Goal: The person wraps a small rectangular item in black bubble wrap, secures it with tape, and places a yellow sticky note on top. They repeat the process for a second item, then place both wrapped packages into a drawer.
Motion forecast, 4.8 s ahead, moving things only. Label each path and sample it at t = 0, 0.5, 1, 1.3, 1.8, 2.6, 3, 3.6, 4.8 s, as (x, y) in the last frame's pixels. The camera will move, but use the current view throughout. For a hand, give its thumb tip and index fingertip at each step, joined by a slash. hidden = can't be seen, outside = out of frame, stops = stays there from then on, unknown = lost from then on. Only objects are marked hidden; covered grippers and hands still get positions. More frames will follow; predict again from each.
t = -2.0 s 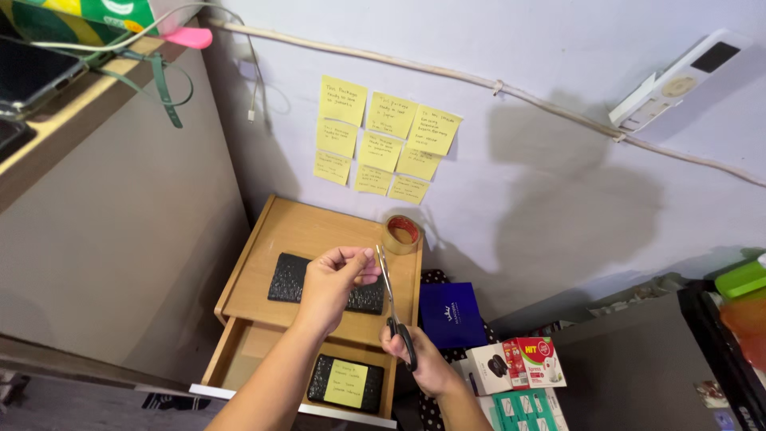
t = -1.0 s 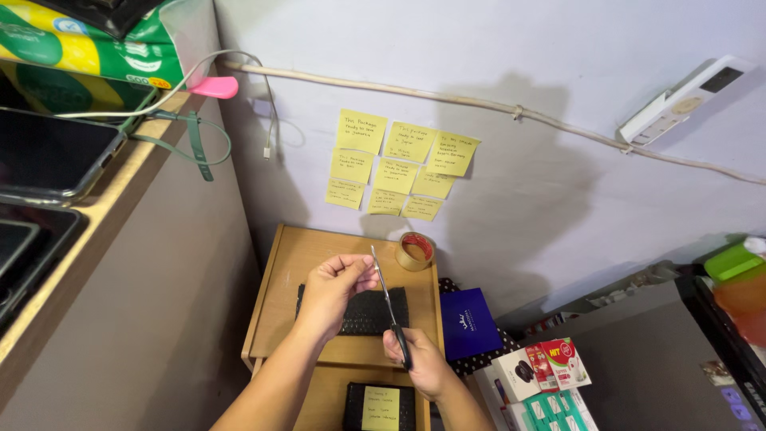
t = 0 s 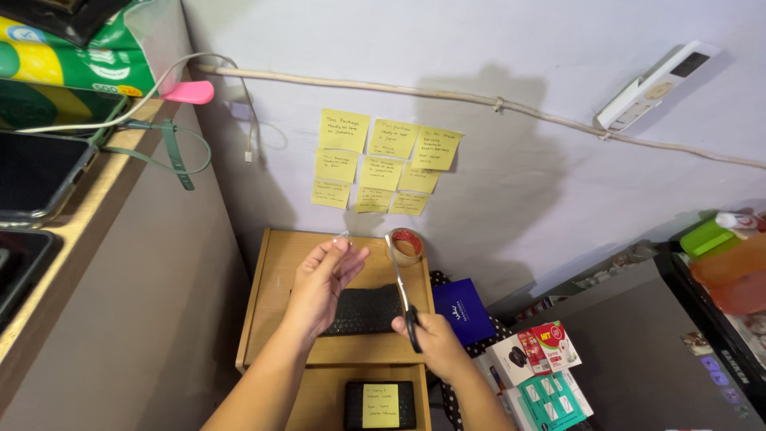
black-handled scissors: (405, 299) (397, 309) (398, 311) (417, 307) (411, 305) (406, 317) stops
black bubble-wrapped package: (351, 310) (351, 310) (351, 310) (351, 310) (351, 310) (351, 310) (351, 310) (351, 310) (370, 291)
piece of clear tape: (360, 244) (376, 247) (357, 238) (352, 252) (372, 254) (388, 263) (415, 256) (428, 239) (451, 262)
piece of clear tape: (343, 238) (350, 240) (337, 234) (327, 240) (347, 244) (362, 249) (350, 234) (398, 258) hidden
left hand: (340, 244)/(347, 247) (342, 244)/(350, 238) (328, 240)/(334, 234) (320, 249)/(327, 241) (337, 252)/(347, 243) (357, 258)/(368, 250) (350, 260)/(354, 241) (386, 282)/(395, 260) (386, 316)/(345, 273)
right hand: (395, 321)/(411, 342) (413, 320)/(418, 359) (423, 315)/(422, 357) (408, 318)/(421, 326) (409, 324)/(424, 329) (400, 272)/(395, 270) (419, 266)/(415, 264) (405, 264)/(422, 240) (391, 310)/(445, 267)

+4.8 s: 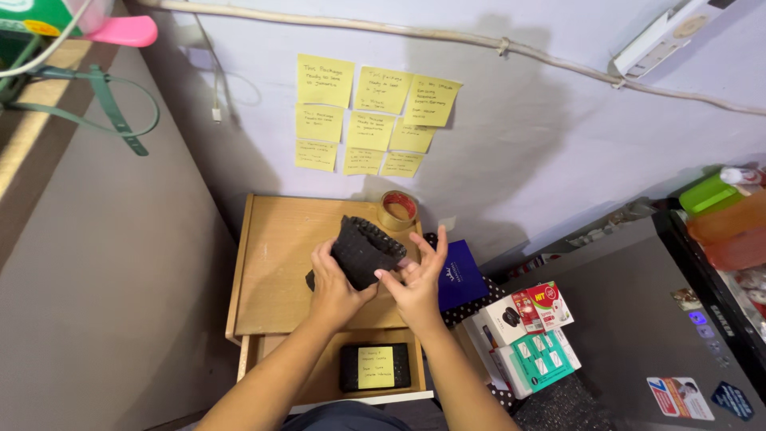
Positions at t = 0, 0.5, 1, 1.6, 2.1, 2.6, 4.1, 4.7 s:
black bubble-wrapped package: (360, 255) (358, 269) (358, 267) (371, 251) (375, 258) (348, 264) (352, 257) (349, 266)
piece of clear tape: (446, 224) (440, 212) (446, 208) (467, 241) (467, 256) (445, 221) (397, 190) (395, 173)
left hand: (378, 280)/(332, 237) (342, 272)/(332, 251) (340, 302)/(335, 274) (314, 258)/(316, 254) (323, 258)/(330, 251) (330, 252)/(333, 238) (346, 254)/(332, 230) (347, 250)/(334, 231)
right hand: (382, 275)/(439, 229) (383, 270)/(437, 216) (385, 262)/(440, 214) (422, 249)/(466, 241) (425, 255)/(464, 257) (392, 251)/(441, 226) (364, 257)/(399, 192) (363, 251)/(399, 175)

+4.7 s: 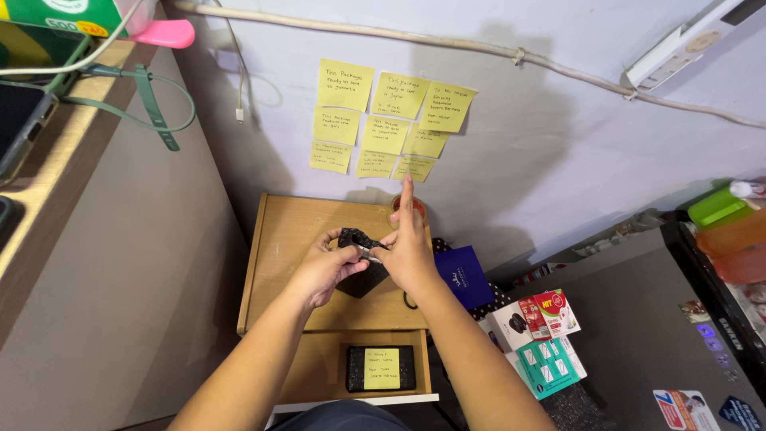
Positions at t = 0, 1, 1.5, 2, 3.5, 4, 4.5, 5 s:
black bubble-wrapped package: (361, 263) (357, 259) (374, 278) (395, 252) (364, 269) stops
piece of clear tape: (407, 175) (470, 166) (447, 197) (481, 226) (445, 220) (463, 233) (378, 220) (381, 226)
piece of clear tape: hidden hidden hidden hidden (395, 231) (381, 226) (362, 219) hidden
left hand: (358, 250)/(344, 231) (353, 232)/(358, 226) (368, 228)/(373, 228) (357, 292)/(363, 277) (355, 261)/(348, 241) (351, 258)/(340, 234) (352, 265)/(338, 237) (350, 264)/(339, 246)
right hand: (374, 251)/(411, 177) (388, 217)/(467, 176) (392, 230)/(447, 204) (441, 220)/(475, 226) (387, 253)/(437, 223) (388, 263)/(456, 234) (358, 260)/(382, 224) (360, 269)/(366, 239)

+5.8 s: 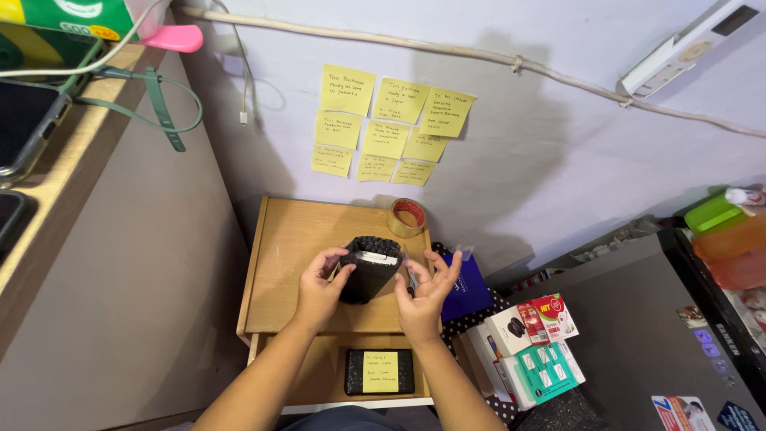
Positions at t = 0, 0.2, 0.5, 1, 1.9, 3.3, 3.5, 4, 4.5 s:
piece of clear tape: (464, 253) (456, 250) (452, 247) (455, 239) (457, 216) (432, 209) (427, 211) (425, 213) (434, 206)
left hand: (352, 268)/(347, 254) (354, 269)/(353, 255) (356, 272)/(353, 253) (352, 263)/(351, 254) (356, 253)/(348, 238) (355, 253)/(364, 245) stops
right hand: (398, 279)/(457, 252) (391, 278)/(448, 249) (388, 276)/(445, 247) (390, 266)/(449, 239) (387, 257)/(450, 221) (388, 254)/(433, 213) (387, 255)/(428, 216) (383, 253)/(426, 218) (382, 255)/(433, 213)

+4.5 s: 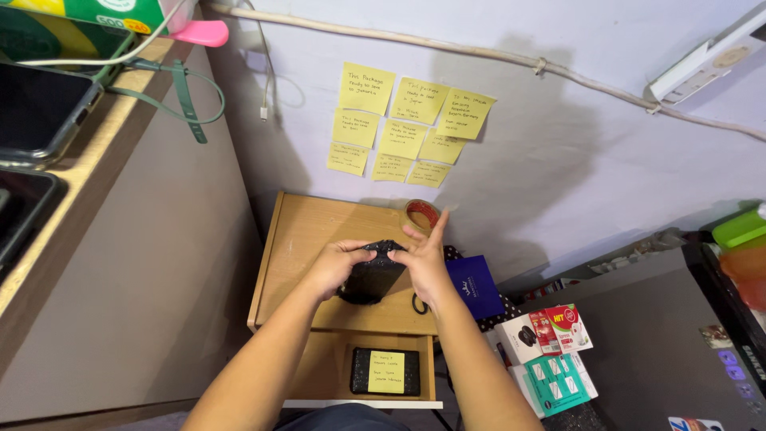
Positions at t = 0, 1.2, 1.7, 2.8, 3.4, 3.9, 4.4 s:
black bubble-wrapped package: (373, 273) (376, 267) (392, 255) (395, 257) (390, 264) stops
piece of clear tape: (450, 208) (438, 209) (498, 226) (501, 226) (454, 215) (491, 240) (488, 238)
left hand: (372, 254)/(377, 247) (371, 271)/(374, 242) (356, 279)/(359, 265) (345, 277)/(346, 274) (382, 264)/(366, 227) (374, 264)/(360, 234) (372, 264)/(375, 255)
right hand: (395, 255)/(448, 215) (387, 269)/(441, 215) (437, 243)/(497, 229) (442, 245)/(499, 227) (405, 268)/(454, 218) (414, 271)/(484, 238) (414, 266)/(481, 239)

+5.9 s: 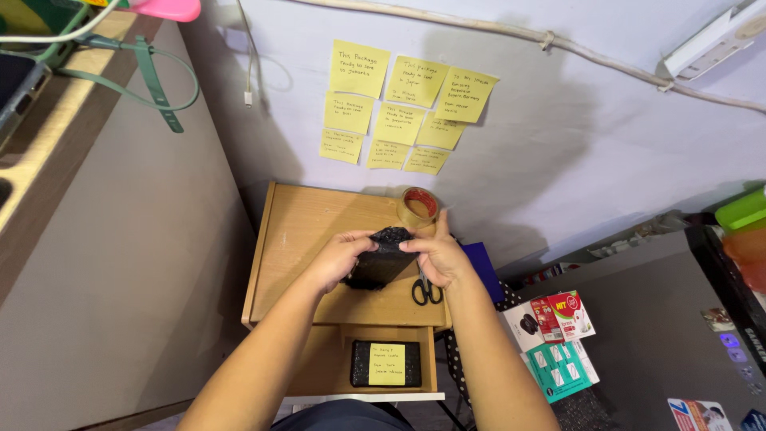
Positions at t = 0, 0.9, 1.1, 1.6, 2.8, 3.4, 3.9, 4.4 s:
left hand: (373, 245)/(385, 238) (375, 253)/(386, 245) (371, 261)/(384, 250) (381, 261)/(382, 247) (381, 252)/(383, 231) stops
right hand: (407, 248)/(442, 209) (410, 253)/(443, 228) (409, 255)/(433, 239) (401, 254)/(449, 225) (396, 250)/(427, 235) (387, 245)/(426, 230) (386, 252)/(450, 217) (387, 250)/(440, 205)

